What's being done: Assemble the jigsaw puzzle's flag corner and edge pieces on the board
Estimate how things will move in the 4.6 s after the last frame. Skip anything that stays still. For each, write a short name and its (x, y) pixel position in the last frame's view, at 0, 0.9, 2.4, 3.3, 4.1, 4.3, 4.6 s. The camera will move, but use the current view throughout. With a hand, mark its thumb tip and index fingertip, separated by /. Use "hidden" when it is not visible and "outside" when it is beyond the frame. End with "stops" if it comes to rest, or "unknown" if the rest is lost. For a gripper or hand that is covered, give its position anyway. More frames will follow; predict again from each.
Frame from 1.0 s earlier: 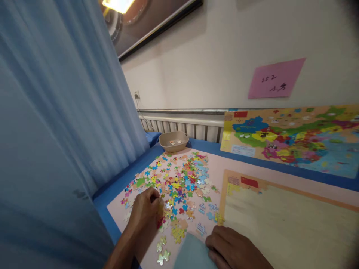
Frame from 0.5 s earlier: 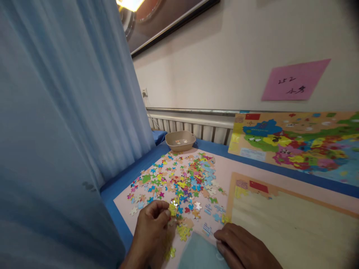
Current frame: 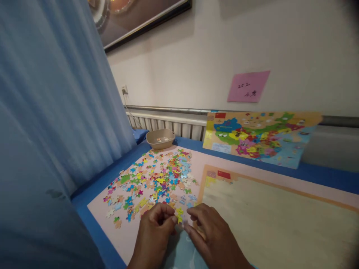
yellow jigsaw piece: (160, 209) (186, 217) (186, 216) (185, 217) stops
right hand: (187, 223)/(185, 216) (190, 224)/(188, 218) (190, 219)/(187, 217) (190, 219)/(188, 220) (191, 222)/(189, 222) stops

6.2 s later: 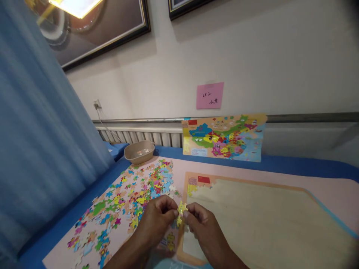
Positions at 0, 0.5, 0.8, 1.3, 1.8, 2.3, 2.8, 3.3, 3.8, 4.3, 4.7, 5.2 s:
yellow jigsaw piece: (182, 208) (184, 208) (185, 209) (185, 209) (186, 210) (186, 210) (185, 210) (184, 209) (188, 207) (192, 199) (187, 201) (190, 200)
yellow jigsaw piece: (179, 220) (183, 221) (184, 221) (183, 222) (184, 224) (184, 223) (184, 223) (183, 224) (187, 217) (192, 206) (188, 209) (191, 209)
right hand: (182, 211)/(184, 218) (183, 209)/(186, 218) (184, 210)/(186, 218) (184, 211)/(188, 219) (183, 213)/(188, 221) (184, 213)/(188, 221) (184, 213)/(188, 221) (183, 212)/(186, 219) (188, 206)/(191, 215) (193, 199)/(194, 206) (189, 203)/(190, 211) (193, 200)/(192, 207)

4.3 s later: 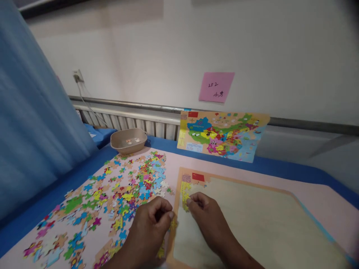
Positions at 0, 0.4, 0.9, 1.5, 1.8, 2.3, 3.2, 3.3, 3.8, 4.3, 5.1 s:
left hand: (170, 212)/(171, 217) (169, 213)/(171, 219) (169, 214)/(171, 220) (170, 215)/(171, 222) (170, 218)/(172, 224) (169, 221)/(171, 227) (168, 223)/(170, 230) stops
right hand: (188, 199)/(188, 207) (183, 203)/(183, 211) (186, 200)/(185, 206) (189, 198)/(188, 208) (186, 200)/(183, 207) (192, 214)/(186, 207) (196, 228)/(180, 209) (195, 230)/(180, 210) (192, 231)/(179, 209) (192, 230)/(181, 205) (185, 225)/(180, 205)

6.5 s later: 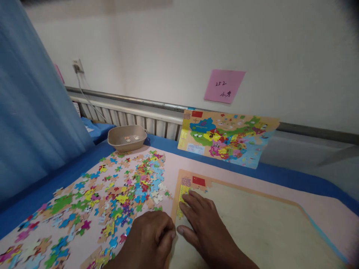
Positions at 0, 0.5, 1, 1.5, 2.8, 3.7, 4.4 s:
left hand: (166, 231)/(168, 238) (173, 213)/(175, 221) (173, 205)/(179, 207) (175, 204)/(178, 209) (158, 217)/(158, 229) (161, 220)/(159, 232) (157, 216)/(156, 228)
right hand: (180, 227)/(177, 206) (194, 206)/(183, 197) (199, 210)/(182, 202) (196, 207)/(184, 202) (188, 221)/(178, 214) (194, 208)/(186, 208) (194, 200)/(187, 203)

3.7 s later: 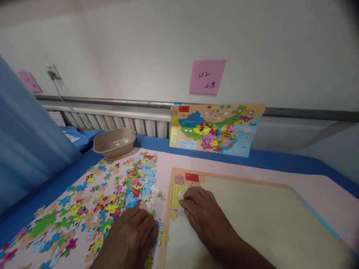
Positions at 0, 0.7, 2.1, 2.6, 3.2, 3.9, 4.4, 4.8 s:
yellow jigsaw piece: (174, 214) (174, 214) hidden hidden hidden hidden (180, 225) (178, 232)
left hand: (153, 225)/(152, 238) (149, 221)/(149, 234) (174, 211)/(177, 209) (175, 213)/(177, 209) (174, 212)/(174, 211) (171, 212)/(170, 219) (182, 240)/(176, 245) (168, 199)/(169, 202)
right hand: (188, 207)/(179, 207) (187, 198)/(181, 202) stops

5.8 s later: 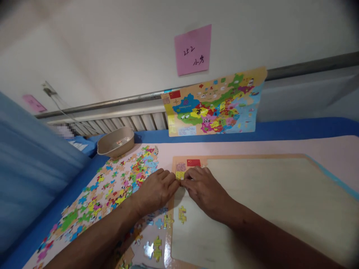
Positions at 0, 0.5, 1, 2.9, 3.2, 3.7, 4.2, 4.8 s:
yellow jigsaw piece: (176, 189) (172, 196) (172, 199) (172, 202) (172, 202) (172, 201) (172, 202) (175, 193)
left hand: (177, 185)/(174, 189) (170, 198)/(165, 207) (170, 202)/(166, 211) unknown

